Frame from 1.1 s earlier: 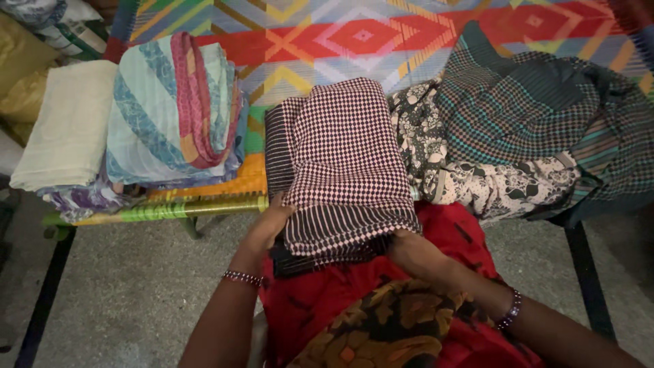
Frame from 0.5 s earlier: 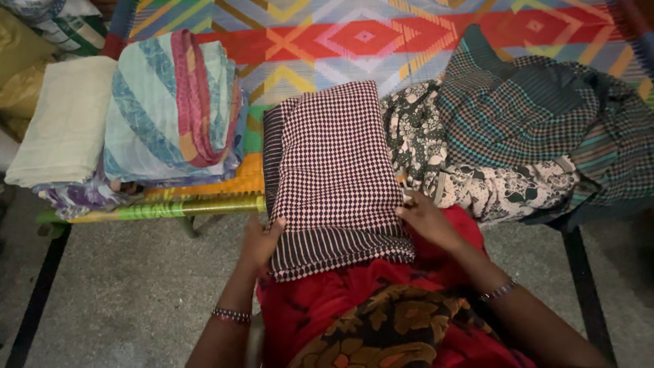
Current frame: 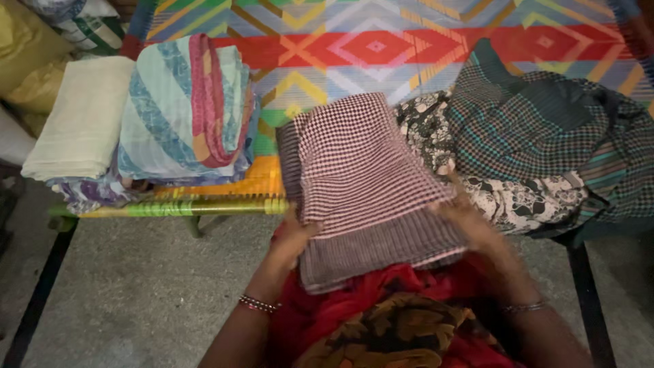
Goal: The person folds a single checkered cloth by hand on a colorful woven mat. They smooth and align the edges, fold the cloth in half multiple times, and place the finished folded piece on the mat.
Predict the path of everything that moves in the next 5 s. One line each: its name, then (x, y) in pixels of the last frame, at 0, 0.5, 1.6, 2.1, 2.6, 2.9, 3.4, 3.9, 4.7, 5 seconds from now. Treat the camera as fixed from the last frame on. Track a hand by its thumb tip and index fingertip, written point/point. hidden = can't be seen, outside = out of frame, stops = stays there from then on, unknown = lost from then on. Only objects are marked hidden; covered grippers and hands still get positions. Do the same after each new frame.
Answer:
pink and black checkered cloth: (363, 192) (425, 193) (442, 189) (444, 191) (434, 187) (440, 189) (435, 191) (444, 192) stops
left hand: (319, 223)/(299, 204) (452, 281)/(464, 276) (384, 152)/(365, 134) (377, 149)/(364, 145) (350, 160)/(345, 164) (368, 162)/(355, 160) (330, 171)/(332, 173) (364, 221)/(382, 191) (380, 215)/(382, 183) (376, 243)/(379, 195)
right hand: (430, 203)/(456, 173) (501, 175)/(497, 154) (423, 215)/(421, 197) (423, 212)/(421, 197) (431, 205)/(430, 192) (438, 202)/(434, 191) (435, 205)/(432, 190) (423, 239)/(418, 210) (416, 232)/(411, 212) (430, 230)/(438, 202)

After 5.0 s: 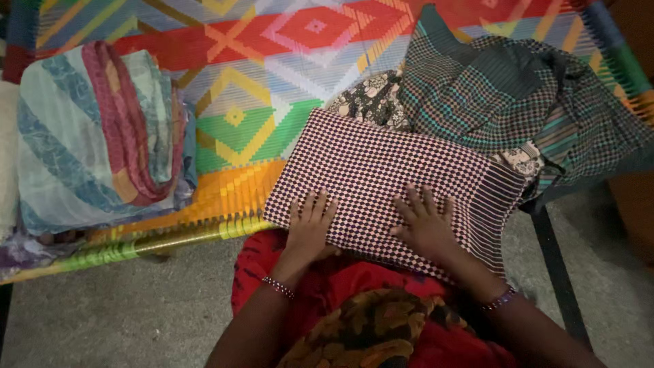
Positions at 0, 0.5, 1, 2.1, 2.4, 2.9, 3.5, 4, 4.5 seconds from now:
pink and black checkered cloth: (396, 189) (394, 188) (395, 193) (386, 180) (380, 175) (348, 211) (330, 166) (291, 13) (328, 191)
left hand: (339, 252)/(335, 200) (366, 237)/(384, 226) (337, 203)/(349, 191) (417, 224)/(423, 200) (388, 192)/(393, 166) (311, 246)/(301, 216) (202, 172)/(189, 149) outside (271, 264)/(272, 243)
right hand: (392, 230)/(397, 198) (397, 250)/(402, 212) (413, 258)/(401, 224) (417, 274)/(410, 261) (427, 225)/(428, 208) (414, 183)/(406, 174) (462, 110)/(443, 109) outside (412, 213)/(408, 210)

